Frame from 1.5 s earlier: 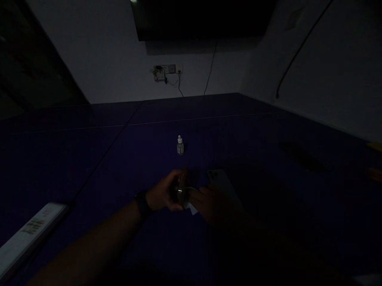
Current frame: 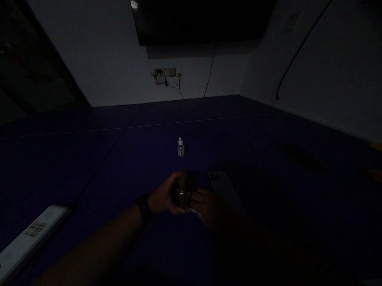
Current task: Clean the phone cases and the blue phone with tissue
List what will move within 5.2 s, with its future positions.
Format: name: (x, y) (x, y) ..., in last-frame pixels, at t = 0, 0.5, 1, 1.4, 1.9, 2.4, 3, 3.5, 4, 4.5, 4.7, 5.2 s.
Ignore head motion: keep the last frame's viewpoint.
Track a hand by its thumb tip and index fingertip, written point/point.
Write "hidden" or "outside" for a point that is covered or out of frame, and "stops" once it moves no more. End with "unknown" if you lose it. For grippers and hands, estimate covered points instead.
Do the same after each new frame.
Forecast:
clear phone case: (183, 191) (182, 189) (181, 190) (184, 197) (187, 199) stops
white tissue: (192, 210) (192, 202) (196, 217) (195, 224) (197, 222) (193, 181) (191, 194) (191, 186) (190, 187) (191, 195) (190, 184) (191, 187)
left hand: (185, 220)/(187, 179) (186, 216)/(188, 178) (182, 187)/(178, 162) (185, 189)/(183, 167) (184, 239)/(189, 172) (186, 237)/(188, 170) (185, 239)/(188, 171) stops
right hand: (190, 208)/(188, 211) (190, 201)/(191, 205) (187, 220)/(185, 220) (187, 228)/(185, 227) (192, 229)/(187, 227) (193, 182)/(189, 183) (188, 193)/(189, 198) (189, 185)/(189, 189) (190, 186)/(188, 190) (190, 194)/(190, 199) (191, 184)/(188, 187) (191, 189)/(188, 191)

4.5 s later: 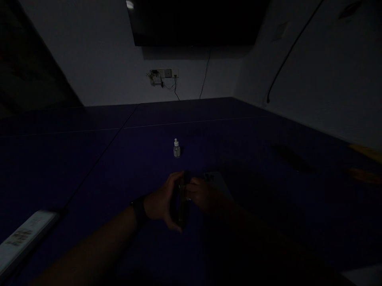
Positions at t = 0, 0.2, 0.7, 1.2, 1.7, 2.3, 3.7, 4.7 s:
white tissue: (187, 196) (186, 185) (187, 188) (187, 197) (188, 200) (188, 196) (189, 206) (189, 203)
right hand: (185, 195)/(186, 200) (187, 185)/(183, 188) (187, 190)/(183, 192) (185, 197)/(184, 202) (185, 198)/(183, 202) (186, 197)/(184, 200) (188, 204)/(187, 209) (186, 201)/(186, 206)

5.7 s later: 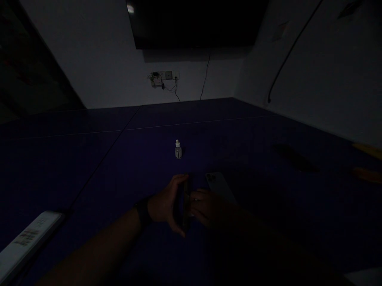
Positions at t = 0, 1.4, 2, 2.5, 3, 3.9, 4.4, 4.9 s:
white tissue: (191, 214) (191, 198) (189, 193) (188, 191) (193, 214) (191, 207) (192, 212) (192, 214)
right hand: (190, 213)/(191, 217) (188, 204)/(186, 205) (184, 196)/(184, 191) (187, 192)/(184, 188) (188, 216)/(186, 213) (186, 205)/(186, 205) (186, 209)/(186, 211) (186, 211)/(187, 213)

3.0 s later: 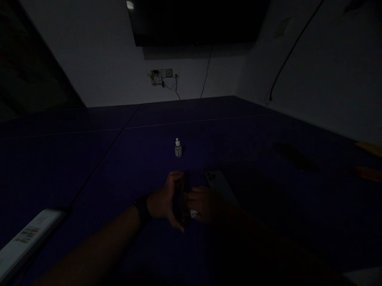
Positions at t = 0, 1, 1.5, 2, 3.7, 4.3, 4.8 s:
white tissue: (193, 213) (191, 205) (192, 210) (192, 213) (192, 222) (193, 212) (194, 219)
right hand: (188, 214)/(186, 212) (186, 203)/(186, 203) (186, 208)/(186, 210) (186, 209)/(187, 211) (188, 218)/(186, 219) (188, 208)/(190, 212) (189, 216)/(190, 217)

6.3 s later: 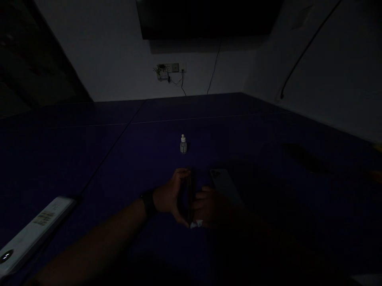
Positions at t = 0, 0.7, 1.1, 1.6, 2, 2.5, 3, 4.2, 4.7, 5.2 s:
white tissue: (196, 223) (197, 209) (197, 222) (197, 218) (196, 185) (195, 191) (197, 224) (198, 208) (197, 198) (196, 209)
right hand: (195, 220)/(192, 219) (194, 208)/(194, 210) (194, 216)/(193, 216) (194, 215)/(193, 215) (194, 182)/(192, 185) (190, 190)/(189, 190) (190, 224)/(190, 223) (191, 205)/(191, 205) (192, 199)/(189, 200) (190, 207)/(191, 207)

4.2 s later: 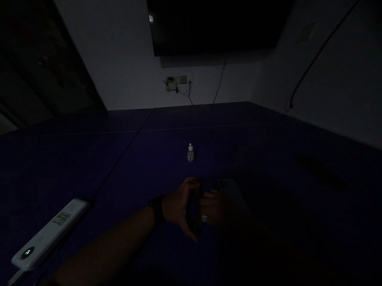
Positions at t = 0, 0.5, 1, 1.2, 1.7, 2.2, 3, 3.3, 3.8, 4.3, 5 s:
clear phone case: (198, 209) (197, 206) (196, 208) (196, 209) (197, 209) (197, 208) (197, 208) (197, 209) (197, 208) (197, 207) (193, 198)
white tissue: (204, 218) (203, 207) (202, 218) (202, 200) (203, 232) (202, 204) (202, 230) (203, 207) (204, 220) (202, 207) (204, 224)
right hand: (197, 215)/(197, 215) (198, 208)/(195, 209) (197, 216)/(197, 217) (200, 198)/(197, 199) (197, 228)/(196, 226) (199, 202)/(196, 203) (196, 229)/(195, 227) (199, 203)/(198, 205) (200, 219)/(197, 220) (199, 206)/(197, 207) (200, 231)/(194, 224)

